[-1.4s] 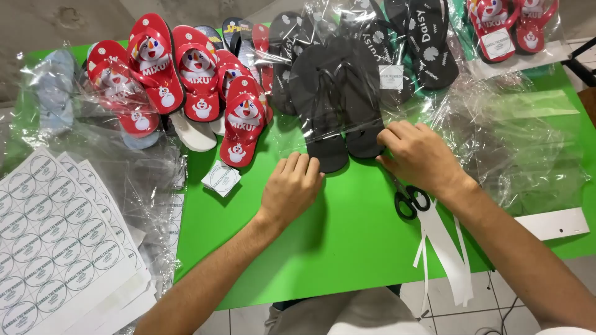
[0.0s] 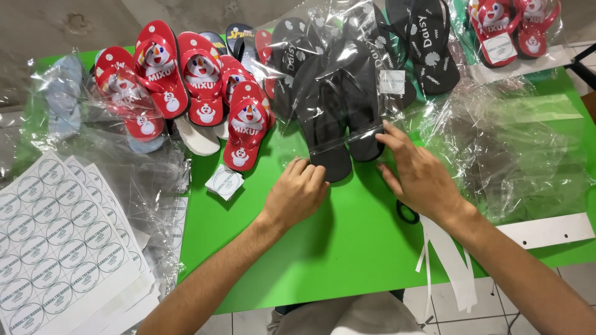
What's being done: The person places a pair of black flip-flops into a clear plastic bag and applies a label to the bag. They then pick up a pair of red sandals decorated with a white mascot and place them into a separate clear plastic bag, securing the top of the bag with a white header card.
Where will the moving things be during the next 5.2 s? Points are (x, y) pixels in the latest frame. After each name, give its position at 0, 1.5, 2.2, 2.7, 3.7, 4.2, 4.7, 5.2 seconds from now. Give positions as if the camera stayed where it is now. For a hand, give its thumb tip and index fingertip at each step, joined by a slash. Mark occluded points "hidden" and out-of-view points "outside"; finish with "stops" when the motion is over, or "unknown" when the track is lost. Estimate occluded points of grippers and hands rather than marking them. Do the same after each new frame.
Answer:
pair of plain black flip-flops: (340, 110) (339, 214) (339, 212) (335, 204) (333, 201) (332, 202) (348, 209) (346, 205)
clear plastic bag: (337, 89) (333, 195) (335, 196) (335, 188) (327, 192) (330, 191) (344, 199) (340, 196)
left hand: (325, 182)/(318, 175) (308, 293)/(298, 247) (319, 286)/(294, 246) (330, 278)/(298, 238) (327, 284)/(310, 226) (328, 279)/(304, 226) (333, 288)/(314, 231) (332, 283)/(310, 229)
right hand: (383, 166)/(379, 138) (347, 298)/(350, 261) (339, 278)/(367, 228) (350, 267)/(373, 223) (348, 273)/(341, 230) (350, 269)/(358, 221) (361, 281)/(363, 233) (362, 278)/(362, 230)

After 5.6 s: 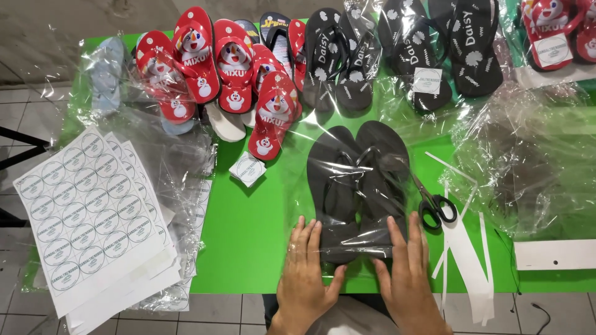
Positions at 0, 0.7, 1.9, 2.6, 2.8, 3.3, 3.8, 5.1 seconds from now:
pair of plain black flip-flops: (359, 191) (357, 186) (356, 178) (355, 175) (362, 175) stops
small white square logo label: (247, 169) (247, 169) (247, 169) (247, 169) (247, 169) (247, 169) (246, 167) (338, 269)
left hand: (344, 265)/(319, 225) (336, 255)/(314, 221) (344, 258)/(327, 225) (346, 262)/(336, 227) (349, 266)/(342, 228) (326, 302)/(329, 300) (255, 195)/(249, 179) (326, 279)/(332, 277)
right hand: (373, 261)/(389, 220) (376, 261)/(393, 214) (352, 258)/(343, 220) (355, 258)/(344, 208) (359, 257)/(350, 209) (359, 268)/(348, 241) (359, 275)/(349, 262) (354, 277)/(353, 274)

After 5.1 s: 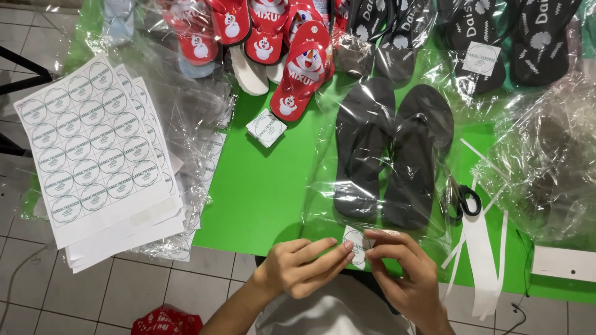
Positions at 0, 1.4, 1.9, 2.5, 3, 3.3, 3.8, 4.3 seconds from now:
small white square logo label: (357, 247) (355, 198) (356, 192) stops
left hand: (344, 256)/(350, 254) (316, 227)/(315, 229) (316, 231)/(316, 233) (319, 231)/(310, 229) (359, 278)/(362, 261) (358, 281)/(362, 268) (357, 287)/(359, 277) (358, 295)/(362, 285)
right hand: (369, 257)/(370, 254) (350, 239)/(347, 207) (362, 249)/(349, 219) (387, 301)/(375, 290) (369, 276)/(360, 241) (365, 264)/(358, 232) (369, 257)/(363, 230) (365, 274)/(358, 240)

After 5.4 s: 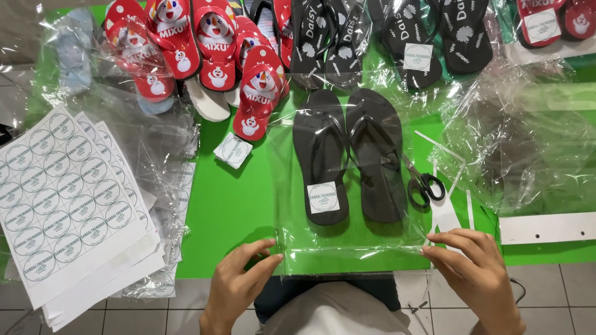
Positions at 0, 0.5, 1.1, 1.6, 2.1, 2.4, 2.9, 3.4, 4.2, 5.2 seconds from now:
small white square logo label: (323, 197) (323, 199) (322, 204) (323, 204) (324, 204) (323, 203) (323, 203) (323, 203) (329, 208) (327, 208)
left hand: (273, 261)/(277, 258) (270, 263)/(269, 261) (267, 257)/(267, 258) (272, 245)/(268, 251) (274, 243)/(264, 241) (271, 238)/(258, 227) (267, 232)/(258, 219) (266, 232)/(260, 222) (340, 272)/(343, 254) (302, 257)/(300, 245)
right hand: (429, 256)/(426, 249) (430, 257)/(430, 249) (423, 262)/(421, 257) (425, 246)/(431, 233) (421, 244)/(433, 228) (424, 241)/(432, 228) (427, 234)/(437, 214) (424, 237)/(434, 214) (389, 266)/(387, 251) (396, 258)/(387, 244)

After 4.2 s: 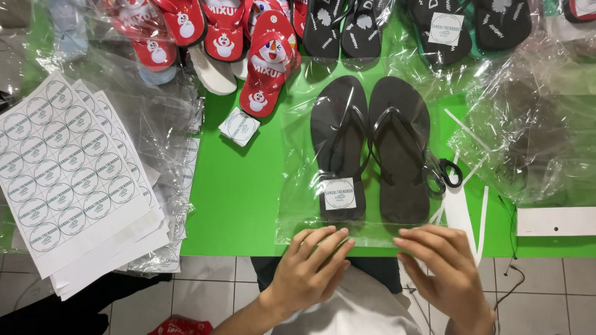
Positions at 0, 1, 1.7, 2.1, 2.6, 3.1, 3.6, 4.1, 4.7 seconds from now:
pair of plain black flip-flops: (371, 149) (368, 151) (366, 151) (366, 152) (367, 147) (375, 151) (378, 162) (371, 168) (364, 169)
clear plastic bag: (365, 154) (362, 152) (361, 152) (361, 153) (363, 150) (372, 154) (376, 164) (369, 173) (362, 173)
small white square logo label: (339, 194) (337, 193) (336, 193) (334, 192) (335, 192) (350, 195) (359, 211) (360, 218) (361, 220)
left hand: (348, 260)/(352, 241) (309, 243)/(307, 230) (280, 226)/(281, 227) (277, 225)/(276, 221) (294, 221)/(277, 191) (308, 224)/(296, 195) (318, 244)/(326, 200) (320, 255)/(330, 216) (324, 261)/(334, 234)
right hand: (398, 255)/(397, 240) (405, 247)/(398, 233) (421, 246)/(414, 231) (439, 233)/(440, 217) (423, 225)/(436, 196) (441, 237)/(473, 194) (426, 248)/(447, 202) (401, 237)/(438, 192) (392, 227)/(420, 198)

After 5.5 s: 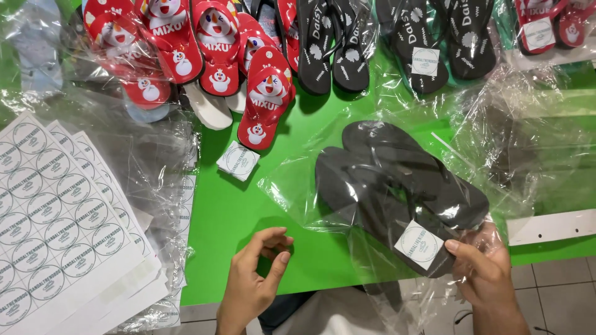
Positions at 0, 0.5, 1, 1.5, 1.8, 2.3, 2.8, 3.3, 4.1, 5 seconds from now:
pair of plain black flip-flops: (400, 194) (363, 193) (356, 206) (354, 212) (353, 213) (367, 218) (390, 213) (516, 99) (551, 12) (565, 21)
clear plastic bag: (396, 198) (360, 200) (351, 213) (348, 220) (347, 221) (360, 226) (378, 220) (500, 111) (547, 18) (562, 31)
small white square logo label: (419, 245) (365, 251) (347, 263) (339, 267) (333, 265) (349, 272) (369, 270) (459, 167) (527, 50) (556, 40)
left hand: (288, 253)/(287, 231) (287, 245)/(281, 231) (288, 235)/(278, 221) (274, 234)/(258, 219) (267, 226)/(252, 211) (283, 230)/(283, 215) (294, 222)/(309, 203) (415, 123)/(447, 81) (469, 16)/outside (333, 123)/(350, 104)
right hand: (450, 244)/(458, 212) (449, 250)/(432, 223) (453, 242)/(436, 246) (427, 244)/(427, 251) (421, 251)/(421, 260) (422, 264)/(420, 222) (429, 261)/(426, 223) (576, 167)/(592, 128) outside (523, 120)/(527, 99)

